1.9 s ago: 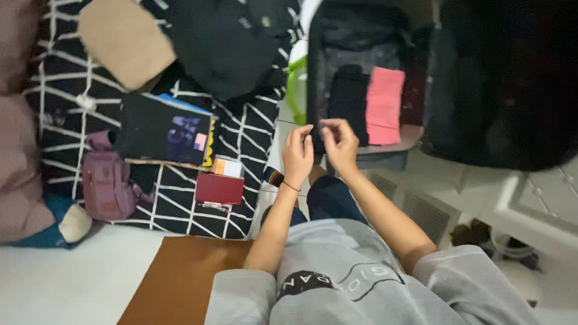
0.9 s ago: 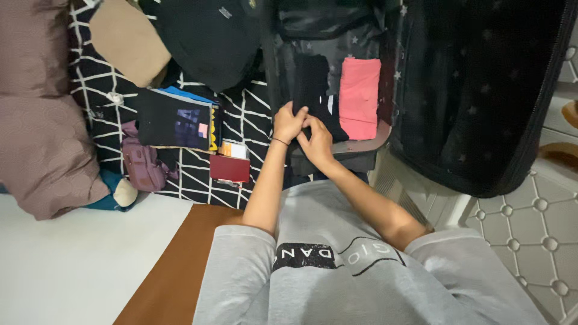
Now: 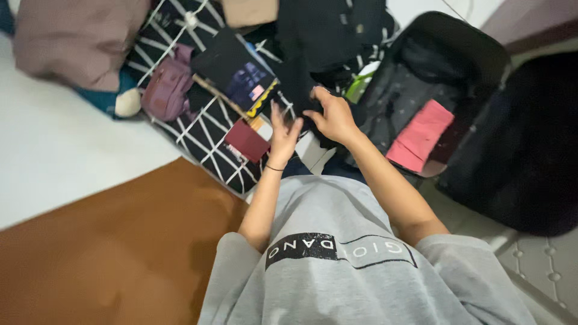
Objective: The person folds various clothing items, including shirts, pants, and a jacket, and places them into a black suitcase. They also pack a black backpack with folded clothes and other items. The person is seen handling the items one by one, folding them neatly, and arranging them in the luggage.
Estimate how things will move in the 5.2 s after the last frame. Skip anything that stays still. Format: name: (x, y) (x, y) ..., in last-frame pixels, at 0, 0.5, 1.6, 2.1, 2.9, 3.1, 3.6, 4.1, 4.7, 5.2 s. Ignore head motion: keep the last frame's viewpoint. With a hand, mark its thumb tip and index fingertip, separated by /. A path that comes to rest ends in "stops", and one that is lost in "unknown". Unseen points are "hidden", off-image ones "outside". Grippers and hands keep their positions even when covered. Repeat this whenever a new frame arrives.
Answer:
black printed T-shirt: (303, 81) (268, 155) (241, 101) (234, 63) stops
pink T-shirt: (421, 135) (421, 135) (421, 135) (421, 135) (421, 135) (421, 135) (433, 123) (433, 128) (424, 127) (420, 125)
left hand: (301, 118)/(276, 98) (244, 150)/(235, 139) (224, 127)/(223, 119) (252, 145)/(251, 138) (378, 138)/(386, 130) (402, 147)/(410, 138) (403, 135)/(407, 124) (399, 135)/(400, 125) (414, 117)/(407, 110) (445, 114)/(433, 112)
right hand: (308, 113)/(315, 99) (255, 142)/(250, 135) (243, 100)/(236, 101) (266, 116)/(260, 112) (400, 148)/(405, 141) (420, 151)/(433, 147) (413, 129)/(443, 124) (417, 129)/(440, 123) (447, 142)/(449, 128) (447, 139)/(450, 125)

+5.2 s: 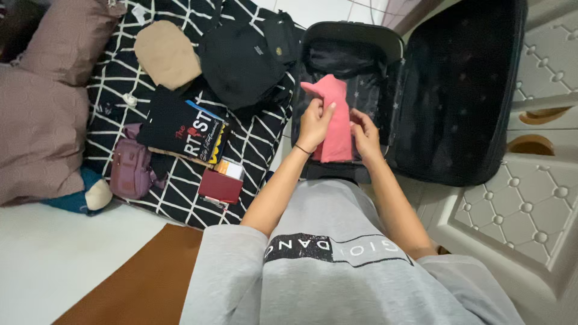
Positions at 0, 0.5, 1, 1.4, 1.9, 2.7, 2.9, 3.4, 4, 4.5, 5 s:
pink T-shirt: (331, 119) (241, 93) (218, 178) (164, 161) (186, 152) (182, 121) stops
black suitcase: (350, 99) (350, 99) (350, 99) (350, 99) (350, 99) (350, 99) (350, 99) (350, 99) (354, 99) (363, 104) (348, 114)
left hand: (333, 105)/(327, 106) (224, 115)/(227, 108) (184, 185)/(187, 179) (131, 176)/(137, 170) (182, 182)/(186, 180) (226, 156)/(228, 152) (255, 138)/(259, 132) (369, 145)/(372, 139) (415, 151)/(418, 142) (381, 145)/(378, 134) (305, 144)/(305, 142)
right hand: (350, 123)/(350, 110) (255, 123)/(240, 103) (201, 160)/(194, 161) (148, 142)/(139, 142) (181, 151)/(175, 153) (212, 150)/(206, 143) (250, 133)/(246, 124) (417, 157)/(410, 152) (455, 179)/(443, 164) (396, 175)/(383, 173) (360, 177)/(357, 176)

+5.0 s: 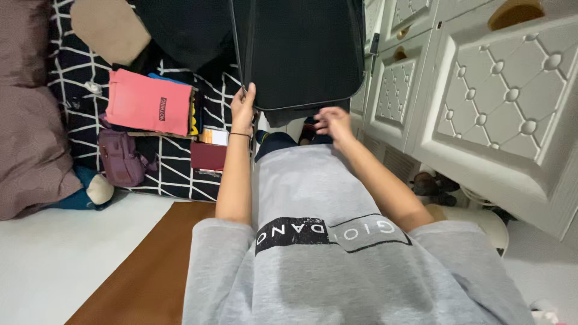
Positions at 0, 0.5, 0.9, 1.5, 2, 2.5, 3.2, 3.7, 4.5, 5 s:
black suitcase: (303, 45) (303, 43) (304, 42) (305, 40) (318, 38) (317, 35) (314, 19) (316, 23) (311, 37) (303, 22)
left hand: (252, 87)/(256, 87) (259, 89)/(253, 91) (256, 87)/(254, 90) (264, 86)/(251, 83) (267, 101)/(261, 83) (275, 107)/(265, 91) (272, 109)/(271, 107) (251, 31)/(244, 33) outside outside
right hand: (324, 111)/(321, 110) (361, 93)/(366, 76) (357, 85)/(358, 78) (339, 100)/(341, 96) (276, 98)/(278, 97) (263, 100)/(259, 92) (237, 5)/(238, 4) (231, 2)/outside outside outside

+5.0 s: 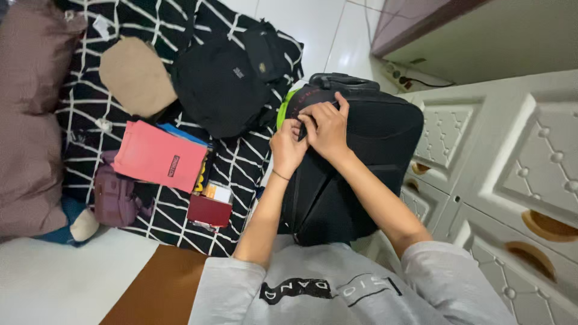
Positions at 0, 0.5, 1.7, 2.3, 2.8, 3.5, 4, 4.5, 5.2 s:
black suitcase: (350, 162) (349, 156) (346, 162) (349, 155) (343, 156) (186, 123) (199, 94) outside outside
left hand: (310, 131)/(299, 123) (317, 126)/(303, 119) (304, 123)/(293, 121) (301, 136)/(290, 131) (283, 144)/(278, 145) (124, 176)/(118, 171) (145, 142)/(131, 133) outside outside
right hand: (303, 113)/(306, 114) (316, 98)/(320, 97) (411, 89)/(415, 90) (411, 153)/(403, 155) (405, 157)/(403, 161) (271, 130)/(280, 118) (297, 106)/(297, 83) (397, 10)/outside outside

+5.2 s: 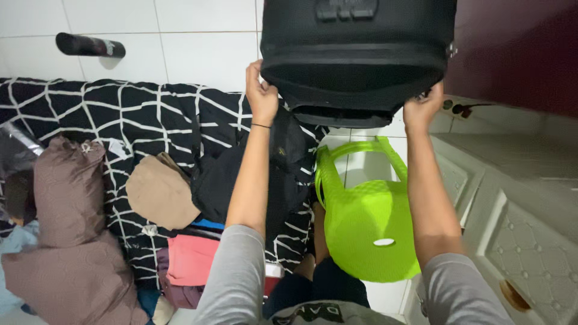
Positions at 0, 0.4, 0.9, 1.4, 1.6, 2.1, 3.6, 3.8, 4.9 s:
black suitcase: (354, 54) (366, 58) (375, 71) (374, 55) (372, 58) (384, 57) (371, 80) (369, 82) (358, 84)
left hand: (272, 87)/(268, 65) (284, 53)/(286, 43) (296, 58)/(293, 41) (291, 89)/(290, 84) (294, 89)/(297, 88) (296, 78)/(300, 78) (308, 114)/(310, 107) (311, 115)/(311, 105) (314, 98)/(312, 93)
right hand: (414, 93)/(421, 78) (406, 69)/(416, 61) (389, 95)/(396, 88) (316, 100)/(320, 92) (315, 102)/(318, 100) (316, 110)/(318, 107) (315, 107)/(316, 103) (317, 107)/(319, 107) (385, 118)/(382, 118)

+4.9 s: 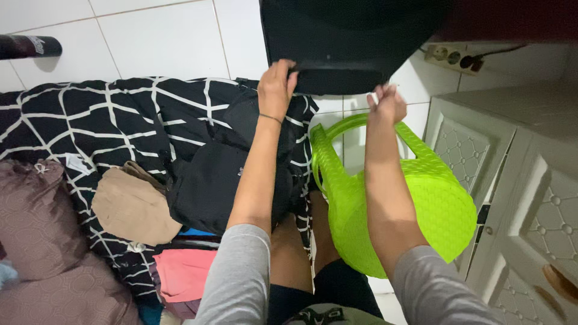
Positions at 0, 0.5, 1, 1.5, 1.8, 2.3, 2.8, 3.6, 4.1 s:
black suitcase: (352, 41) (383, 31) (358, 23) stops
black backpack: (226, 188) (226, 188) (226, 188) (226, 188) (216, 191) (225, 179) (211, 195) outside outside
left hand: (295, 74)/(292, 66) (307, 71)/(305, 63) (272, 148)/(260, 134) (231, 222)/(203, 221) (252, 238)/(212, 231) (259, 241)/(232, 233) (205, 253)/(215, 244) outside outside
right hand: (393, 88)/(389, 87) (391, 99)/(390, 99) (388, 82)/(389, 69) (251, 180)/(260, 159) (267, 187)/(270, 177) (282, 179)/(289, 167) (240, 220)/(239, 196) outside outside

